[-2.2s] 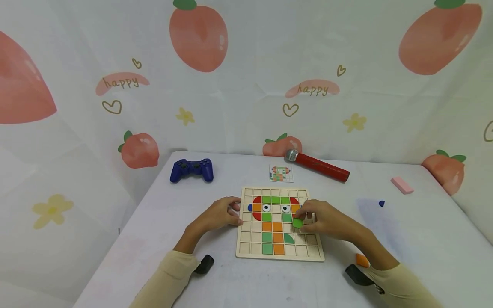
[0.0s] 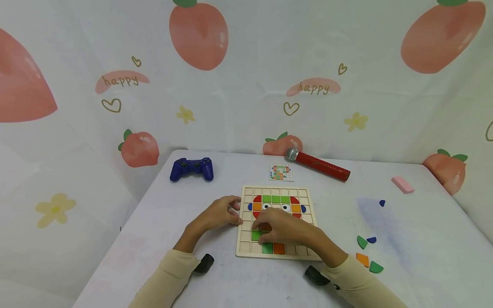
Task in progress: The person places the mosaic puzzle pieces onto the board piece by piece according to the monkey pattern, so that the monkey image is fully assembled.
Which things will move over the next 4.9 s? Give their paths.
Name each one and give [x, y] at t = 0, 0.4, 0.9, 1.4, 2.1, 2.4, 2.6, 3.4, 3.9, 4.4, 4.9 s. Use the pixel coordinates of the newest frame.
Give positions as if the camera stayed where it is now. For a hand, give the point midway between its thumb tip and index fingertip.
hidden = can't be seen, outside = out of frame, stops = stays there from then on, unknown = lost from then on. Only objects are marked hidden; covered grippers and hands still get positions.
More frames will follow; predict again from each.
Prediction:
green quarter-circle tile: [362, 242] [362, 242] [362, 242] [362, 242] [363, 243] [364, 242] [361, 239] [327, 226] [294, 222] [271, 222] [259, 224]
right hand: [253, 239] [266, 233] [306, 232] [341, 237] [359, 242] [362, 241] [360, 241] [325, 230] [292, 226] [269, 226] [255, 228]

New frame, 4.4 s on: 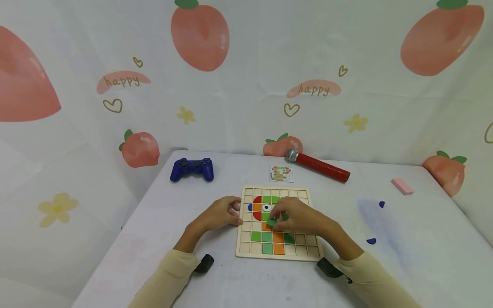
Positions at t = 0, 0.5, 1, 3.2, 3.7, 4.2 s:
green quarter-circle tile: [271, 222] [259, 225] stops
right hand: [269, 227] [255, 229] [253, 230] [360, 259] [362, 263] [355, 261]

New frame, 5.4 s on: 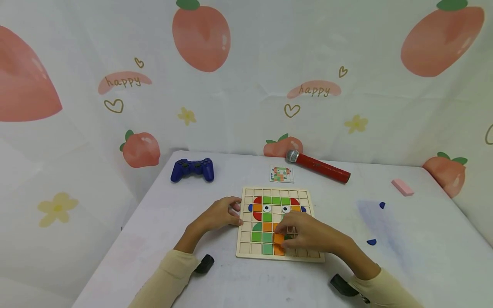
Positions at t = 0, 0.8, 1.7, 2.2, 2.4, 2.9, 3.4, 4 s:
orange square tile: [280, 240] [257, 246] stops
right hand: [275, 242] [253, 250] [259, 252] [293, 247] [308, 248] [346, 255] [365, 266] [374, 268]

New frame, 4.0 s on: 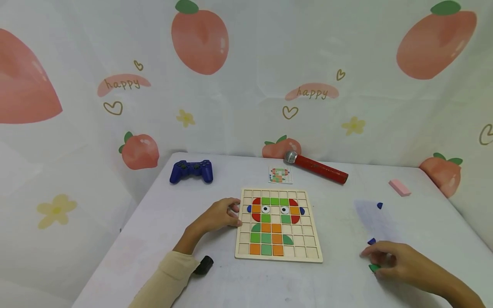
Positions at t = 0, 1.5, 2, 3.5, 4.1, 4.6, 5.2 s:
green quarter-circle tile: [374, 268] [352, 253] [313, 238] [244, 247] stops
right hand: [371, 267] [353, 258] [310, 241] [240, 251] [239, 254] [247, 250] [301, 234]

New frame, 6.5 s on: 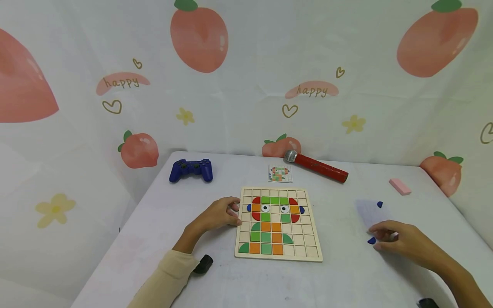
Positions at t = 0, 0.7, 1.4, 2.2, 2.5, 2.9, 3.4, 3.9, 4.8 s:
blue semicircle tile: [371, 240] [372, 241] [371, 238] [316, 226] [290, 226] [266, 227] [248, 232] [244, 236] [242, 236]
right hand: [372, 241] [368, 241] [367, 241] [311, 231] [284, 231] [259, 233] [241, 238] [239, 239] [247, 232]

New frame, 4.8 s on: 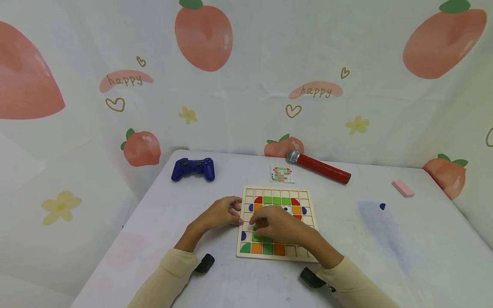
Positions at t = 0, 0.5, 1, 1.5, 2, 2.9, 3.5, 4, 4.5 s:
blue semicircle tile: [383, 206] [383, 206] [383, 206] [383, 206] [382, 206] [383, 211] [382, 211] [364, 208] [324, 208]
right hand: [249, 231] [295, 215] [332, 203] [364, 204] [378, 207] [384, 214] [381, 215] [363, 212] [320, 213]

